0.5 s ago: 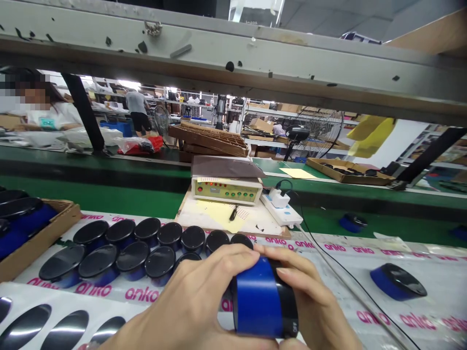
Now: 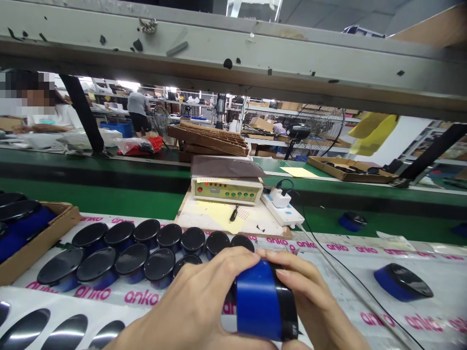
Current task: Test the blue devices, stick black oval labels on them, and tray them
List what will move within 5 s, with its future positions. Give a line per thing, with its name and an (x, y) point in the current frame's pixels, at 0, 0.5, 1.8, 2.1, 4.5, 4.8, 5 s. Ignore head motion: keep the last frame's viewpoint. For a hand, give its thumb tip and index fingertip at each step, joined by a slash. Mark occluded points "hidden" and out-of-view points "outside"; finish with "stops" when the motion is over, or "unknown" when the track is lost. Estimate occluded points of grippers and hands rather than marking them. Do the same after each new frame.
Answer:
blue cylindrical device: (266, 301) (303, 269) (287, 284) (299, 318) (284, 250) stops
black oval label: hidden hidden hidden hidden hidden (272, 247) (247, 224)
right hand: (295, 339)/(279, 276) (298, 263)/(292, 246) (305, 296)/(292, 261) outside/(327, 304) unknown

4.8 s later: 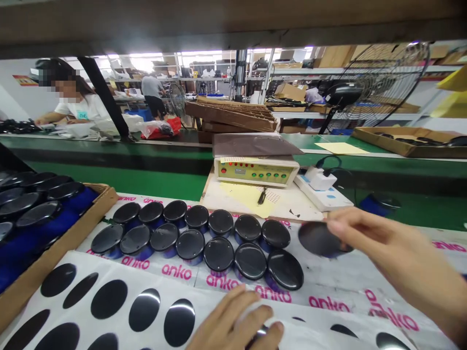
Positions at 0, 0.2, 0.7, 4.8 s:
black oval label: (321, 239) (283, 209) (277, 230) (263, 222)
left hand: (267, 338)/(276, 322) (253, 303)/(248, 269) (272, 295)/(275, 247) unknown
right hand: (319, 211)/(324, 224) (290, 196)/(290, 208) (287, 220)/(291, 231) (253, 215)/(258, 224)

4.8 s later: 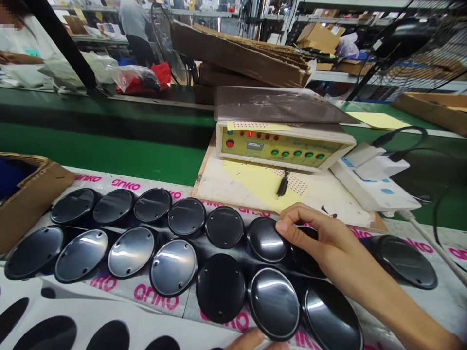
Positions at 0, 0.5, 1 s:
right hand: (277, 222)/(284, 234) (279, 224)/(287, 238) (246, 248)/(245, 204)

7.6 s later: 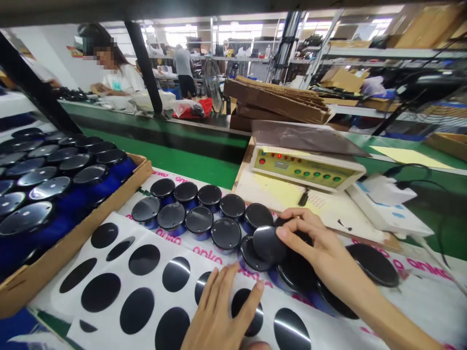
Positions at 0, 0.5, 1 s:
black oval label: (270, 244) (257, 249) (256, 250)
left hand: (265, 336)/(262, 283) (272, 340)/(259, 277) (262, 322)/(258, 279)
right hand: (278, 227)/(284, 242) (267, 232)/(270, 245) (266, 234)/(270, 246)

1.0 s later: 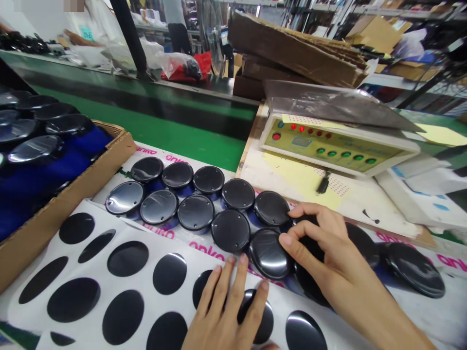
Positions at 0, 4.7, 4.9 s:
left hand: (272, 331)/(268, 282) (220, 310)/(228, 281) (225, 311)/(226, 279)

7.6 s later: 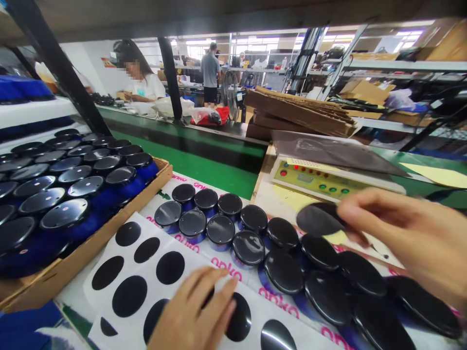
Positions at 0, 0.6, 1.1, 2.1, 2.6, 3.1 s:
black oval label: (320, 219) (260, 211) (255, 216) stops
black oval label: hidden hidden hidden hidden outside (273, 310)
left hand: (224, 292)/(238, 273) (223, 240)/(237, 247) (222, 236)/(237, 240) (227, 238)/(241, 242) (207, 320)/(213, 281) (210, 313)/(212, 277)
right hand: (320, 201)/(325, 213) (265, 197)/(272, 209) (259, 202)/(267, 214) (258, 207)/(265, 213) unknown

